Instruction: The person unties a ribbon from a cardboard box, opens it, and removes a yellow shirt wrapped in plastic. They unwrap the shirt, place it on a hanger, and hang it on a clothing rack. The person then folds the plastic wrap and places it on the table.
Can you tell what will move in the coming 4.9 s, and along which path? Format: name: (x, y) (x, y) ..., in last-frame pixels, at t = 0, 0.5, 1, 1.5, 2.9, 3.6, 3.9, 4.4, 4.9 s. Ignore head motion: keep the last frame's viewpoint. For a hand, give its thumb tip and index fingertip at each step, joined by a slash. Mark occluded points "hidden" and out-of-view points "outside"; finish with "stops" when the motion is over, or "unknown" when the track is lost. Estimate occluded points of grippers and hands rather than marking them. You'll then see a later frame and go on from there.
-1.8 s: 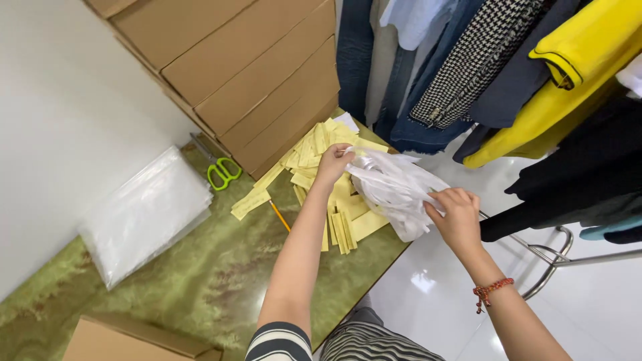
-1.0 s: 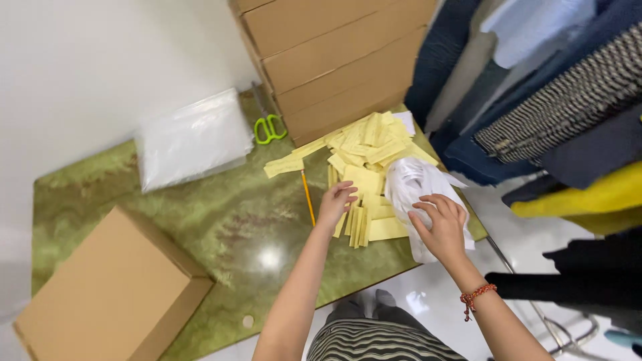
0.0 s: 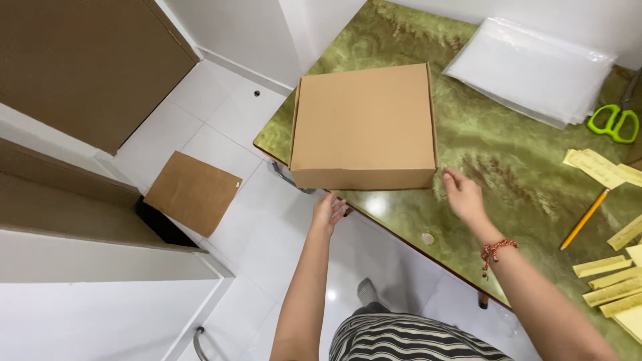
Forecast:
cardboard box with hinged lid: (363, 127) (363, 124) (365, 123) (375, 94) (390, 72) stops
clear plastic zip bag: hidden hidden hidden (373, 122) (373, 122) (373, 115) (373, 97) (374, 79) (369, 103)
left hand: (337, 193)/(329, 194) (307, 178)/(307, 186) (297, 154)/(299, 148) (281, 29)/(277, 19) (305, 102)/(304, 74) (318, 98)/(332, 79) (317, 84)/(320, 57) (313, 39)/(305, 32) (306, 51)/(307, 41)
right hand: (446, 174)/(444, 169) (436, 159)/(437, 159) (444, 154)/(443, 156) (441, 60)/(446, 68) (452, 33)/(459, 30) (399, 141)/(402, 104) (412, 100)/(424, 65) (432, 48)/(452, 30) (423, 84)/(442, 78)

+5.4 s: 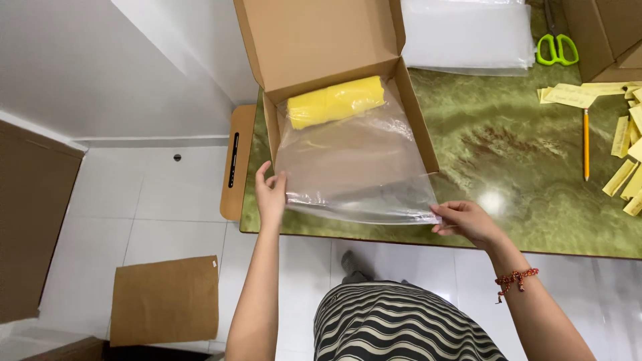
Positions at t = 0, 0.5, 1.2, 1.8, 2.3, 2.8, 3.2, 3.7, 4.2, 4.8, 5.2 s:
clear plastic zip bag: (353, 165) (348, 166) (343, 160) (350, 154) (360, 155) (363, 158) (361, 155) (367, 161) (361, 160) (358, 158) (366, 154)
left hand: (286, 174)/(269, 163) (304, 242)/(305, 245) (432, 218)/(430, 235) (381, 207)/(385, 217) (308, 229)/(314, 243) (333, 242)/(301, 220) (337, 234)/(316, 216) (390, 224)/(389, 212) (431, 204)/(438, 192) (324, 224)/(317, 221) (323, 174)/(314, 190)
right hand: (433, 208)/(431, 215) (435, 222)/(435, 230) (433, 222)/(427, 228) (452, 202)/(444, 207) (471, 189)/(465, 194) (473, 179)/(467, 184) (473, 178)/(470, 185) (472, 182)/(468, 189) (471, 184)/(468, 191) (468, 182)/(464, 189) (406, 195)/(410, 177)

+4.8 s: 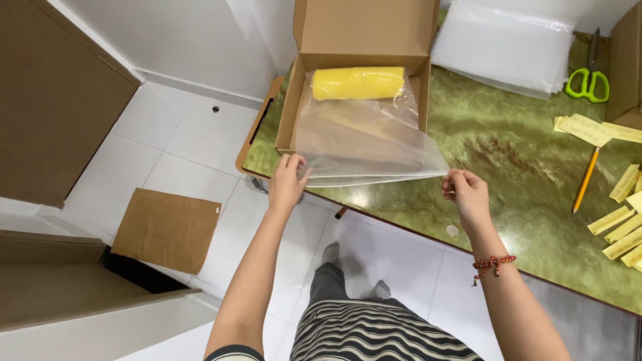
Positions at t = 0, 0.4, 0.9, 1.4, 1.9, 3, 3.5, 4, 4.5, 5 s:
clear plastic zip bag: (363, 133) (370, 125) (368, 122) (369, 145) (378, 169) (381, 139) (341, 112) (327, 78) (344, 93) (347, 89)
yellow polo shirt: (358, 83) (358, 83) (358, 83) (358, 83) (362, 93) (343, 70) (328, 78) (382, 82) (410, 71) (453, 82)
left hand: (311, 173)/(305, 168) (316, 115)/(305, 129) (282, 75)/(271, 96) (273, 110)/(261, 119) (278, 79)/(270, 94) (271, 19)/(269, 44) (226, 18)/(236, 24) (219, 71)/(221, 73) (241, 113)/(238, 118) (245, 109)/(243, 114)
right hand: (450, 172)/(445, 177) (382, 155)/(389, 139) (332, 147)/(344, 158) (340, 109)/(349, 105) (363, 85)/(361, 107) (352, 61)/(348, 68) (327, 78)/(330, 86) (381, 84)/(388, 78) (402, 69)/(431, 67) (446, 87)/(483, 76)

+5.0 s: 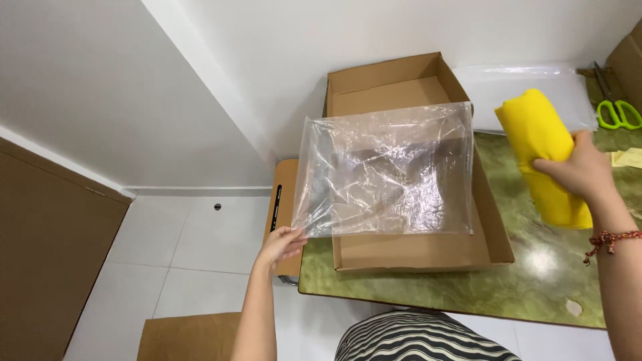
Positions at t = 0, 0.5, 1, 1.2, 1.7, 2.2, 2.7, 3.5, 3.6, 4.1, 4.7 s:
yellow polo shirt: (544, 158) (589, 247) outside outside outside hidden hidden hidden hidden hidden hidden
left hand: (302, 229)/(299, 234) (400, 200)/(398, 185) outside outside outside unknown
right hand: (535, 164)/(568, 145) (602, 261)/(616, 213) outside outside unknown

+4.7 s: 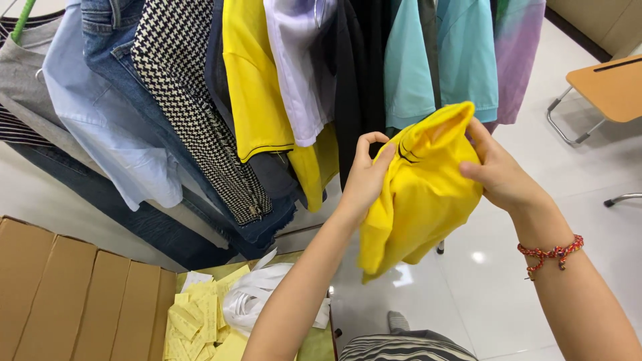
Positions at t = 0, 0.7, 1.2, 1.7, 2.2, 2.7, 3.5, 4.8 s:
yellow polo shirt: (421, 191) (394, 182) (364, 174) (361, 165) (380, 175) (418, 207) (410, 207) (413, 198)
silver wire hanger: hidden hidden outside outside outside (465, 84) (557, 121) (481, 150)
left hand: (385, 147)/(384, 139) (358, 146)/(366, 149) (349, 104)/(338, 131) (332, 105)/(344, 108) (338, 104)/(353, 108) (427, 120)/(438, 121) (405, 135)/(408, 139) (352, 137)/(355, 158)
right hand: (451, 156)/(451, 113) (400, 120)/(390, 106) outside outside (378, 18)/(363, 11) (471, 181)/(457, 168) (618, 113)/(595, 135) (509, 123)/(493, 144)

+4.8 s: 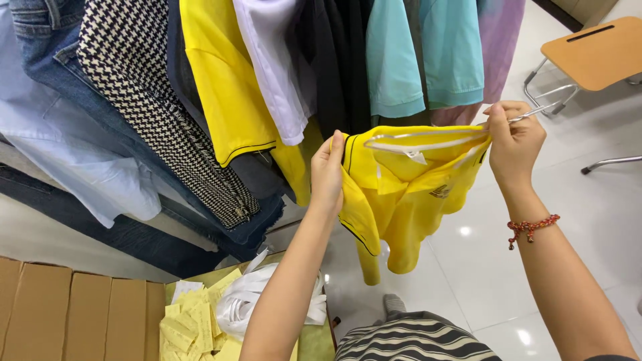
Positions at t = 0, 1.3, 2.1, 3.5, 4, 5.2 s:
yellow polo shirt: (406, 191) (444, 235) (446, 222) (410, 199) (413, 199) (452, 227)
silver wire hanger: (471, 135) (454, 174) (440, 175) (405, 150) (393, 145) (390, 104)
left hand: (339, 132)/(343, 154) (359, 174)/(361, 172) (381, 161)/(378, 163) (338, 162)/(339, 157) (329, 165)/(331, 161) (311, 49)/(311, 18)
right hand: (499, 106)/(483, 128) (463, 175)/(457, 172) (444, 176)/(443, 179) (495, 159)/(502, 191) (526, 147)/(541, 157) (513, 230)/(478, 199)

